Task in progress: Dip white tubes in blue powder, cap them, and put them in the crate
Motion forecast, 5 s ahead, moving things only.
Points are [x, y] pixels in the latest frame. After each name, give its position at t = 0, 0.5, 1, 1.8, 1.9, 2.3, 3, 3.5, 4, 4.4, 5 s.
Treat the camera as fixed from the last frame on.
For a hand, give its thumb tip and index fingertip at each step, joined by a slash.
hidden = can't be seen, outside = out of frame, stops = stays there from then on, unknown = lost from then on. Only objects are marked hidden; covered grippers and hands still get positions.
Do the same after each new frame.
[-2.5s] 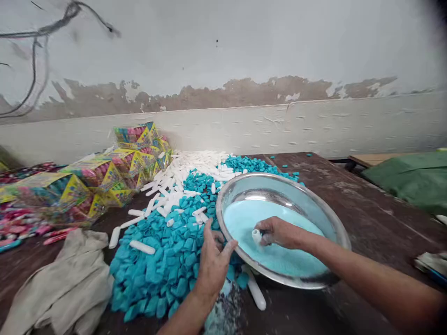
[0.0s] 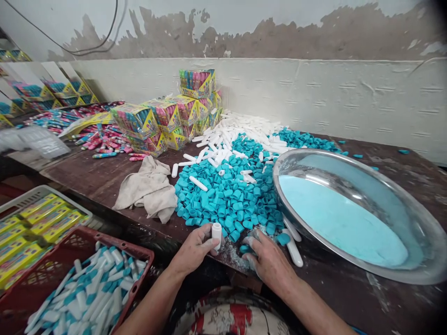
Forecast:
white plastic tube: [217, 236] [218, 231] [217, 231] [236, 244] [239, 251] [243, 255] [249, 257] [242, 253] hidden hidden hidden
white plastic tube: [198, 183] [198, 183] [198, 183] [198, 183] [198, 183] [198, 183] [198, 183] [198, 183] [198, 183] [198, 183] [259, 233]
blue plastic cap: hidden hidden hidden [244, 236] [248, 241] [261, 247] [260, 257] [251, 250] hidden hidden hidden
left hand: [221, 239]/[222, 242] [223, 234]/[225, 234] [221, 233]/[225, 234] [241, 247]/[243, 247] [243, 252]/[245, 255] [246, 262]/[246, 268] [244, 261]/[242, 257] [242, 258]/[239, 254] unknown
right hand: [248, 254]/[242, 244] [249, 221]/[240, 215] [247, 216]/[241, 218] [252, 243]/[244, 238] [255, 245]/[246, 240] [262, 247]/[260, 249] [261, 261]/[266, 261] [253, 253]/[255, 255] [276, 257]/[271, 250] [268, 258]/[263, 254] [285, 259]/[273, 230]

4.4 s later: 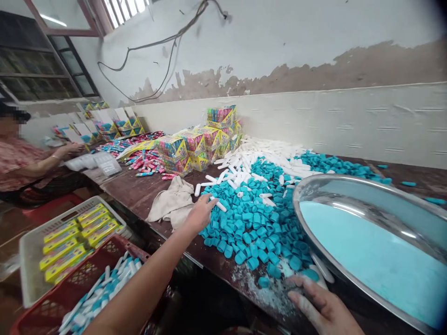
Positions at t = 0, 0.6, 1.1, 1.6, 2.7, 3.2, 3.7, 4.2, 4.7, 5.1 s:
white plastic tube: [218, 204] [285, 263] [380, 268] [331, 244] [348, 248] [346, 249] [370, 248] [368, 248] [391, 251] [372, 276]
left hand: [208, 208]/[218, 201] [276, 261]/[273, 264] [334, 250]/[320, 252] [335, 245]/[326, 251] [338, 246]/[328, 253] [328, 243]/[312, 250] [382, 254]/[377, 248] [373, 249]/[376, 245] [397, 262]/[395, 238] [365, 275]/[387, 258]
right hand: [289, 293]/[284, 289] [306, 295]/[290, 257] [404, 281]/[379, 267] [348, 255]/[338, 257] [356, 256]/[351, 256] [363, 261]/[355, 258] [394, 270]/[387, 269] [397, 275]/[368, 246] [385, 254]/[382, 259] [369, 272]/[357, 272]

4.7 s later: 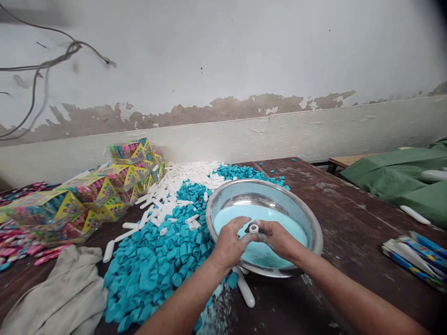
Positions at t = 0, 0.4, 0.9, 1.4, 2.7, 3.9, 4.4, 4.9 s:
white plastic tube: [254, 229] [241, 258] [157, 288] [136, 325] outside [138, 326] [136, 332] outside
blue plastic cap: hidden hidden hidden hidden hidden hidden [174, 275] [173, 322]
left hand: [254, 236]/[252, 219] [236, 261]/[241, 240] [158, 292]/[162, 280] [138, 318]/[144, 306] [125, 324]/[131, 313] [139, 317]/[146, 306] [139, 322]/[149, 312] outside
right hand: [250, 233]/[252, 237] [239, 257]/[234, 261] [215, 289]/[207, 288] [198, 289]/[194, 292] [172, 290]/[171, 294] [188, 265]/[184, 267] [175, 276]/[179, 275] [173, 322]/[181, 312]

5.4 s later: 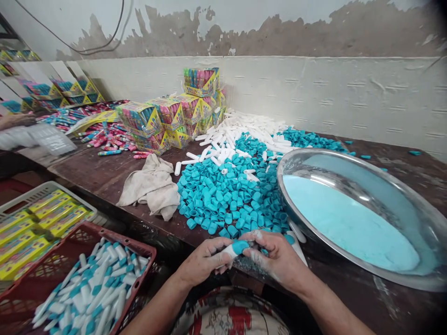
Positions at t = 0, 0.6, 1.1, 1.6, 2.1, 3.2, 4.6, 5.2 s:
white plastic tube: [228, 254] [223, 251] [248, 260] [232, 237] [230, 235] [245, 259] [211, 256] [213, 256]
white plastic tube: [298, 250] hidden hidden hidden hidden hidden [255, 217] [249, 213]
blue plastic cap: [240, 248] [263, 235] hidden hidden hidden hidden hidden hidden
blue plastic cap: hidden hidden hidden hidden hidden [256, 256] [219, 245] [220, 246]
left hand: [233, 255]/[237, 257] [229, 248]/[229, 257] [253, 263]/[256, 265] [239, 236]/[242, 230] [234, 233]/[238, 237] [258, 274]/[243, 268] [227, 259]/[224, 256] [228, 259]/[225, 259]
right hand: [245, 251]/[239, 249] [264, 233]/[256, 229] [255, 207]/[252, 207] [254, 214]/[250, 209] [239, 198]/[235, 197] [262, 260]/[260, 263] [278, 229]/[272, 217] [279, 244]/[278, 239]

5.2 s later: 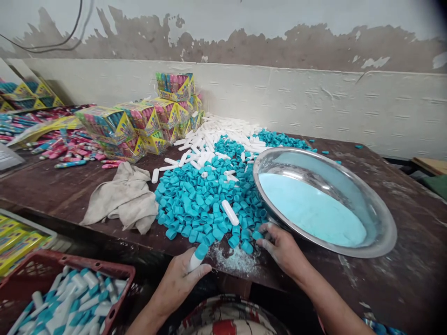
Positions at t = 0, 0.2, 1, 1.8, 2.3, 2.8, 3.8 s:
white plastic tube: [194, 262] [196, 263] [200, 267] [217, 283] [192, 298] hidden hidden
white plastic tube: [230, 212] [230, 212] [230, 212] [230, 212] [230, 212] [230, 212] [296, 215]
blue plastic cap: [202, 251] [204, 252] [209, 255] [230, 278] [206, 288] hidden hidden
left hand: [210, 263]/[207, 264] [211, 264]/[209, 263] [217, 269]/[213, 269] [233, 301]/[224, 288] [201, 312]/[190, 301] [163, 246]/[167, 235] [276, 220]/[265, 207]
right hand: [258, 239]/[257, 234] [260, 245]/[261, 241] [249, 249]/[247, 246] [234, 277]/[236, 282] [216, 286]/[213, 280] [239, 255]/[234, 249] [318, 226]/[304, 223]

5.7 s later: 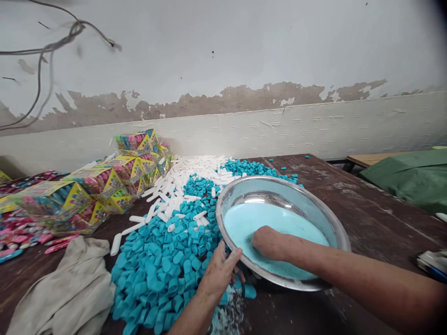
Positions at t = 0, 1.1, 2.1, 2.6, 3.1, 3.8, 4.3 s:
white plastic tube: hidden [272, 234] [169, 312] [179, 321] [175, 327] stops
left hand: [243, 246]/[240, 240] [274, 238]/[274, 237] [169, 299]/[174, 291] [182, 316]/[185, 320] [178, 320]/[182, 325] [181, 319]/[191, 315] [180, 316]/[190, 310]
right hand: [263, 245]/[264, 251] [295, 248]/[270, 229] [226, 291]/[224, 289] [226, 306]/[220, 296] [209, 311]/[209, 304] [216, 289]/[214, 290] [223, 281]/[211, 263]

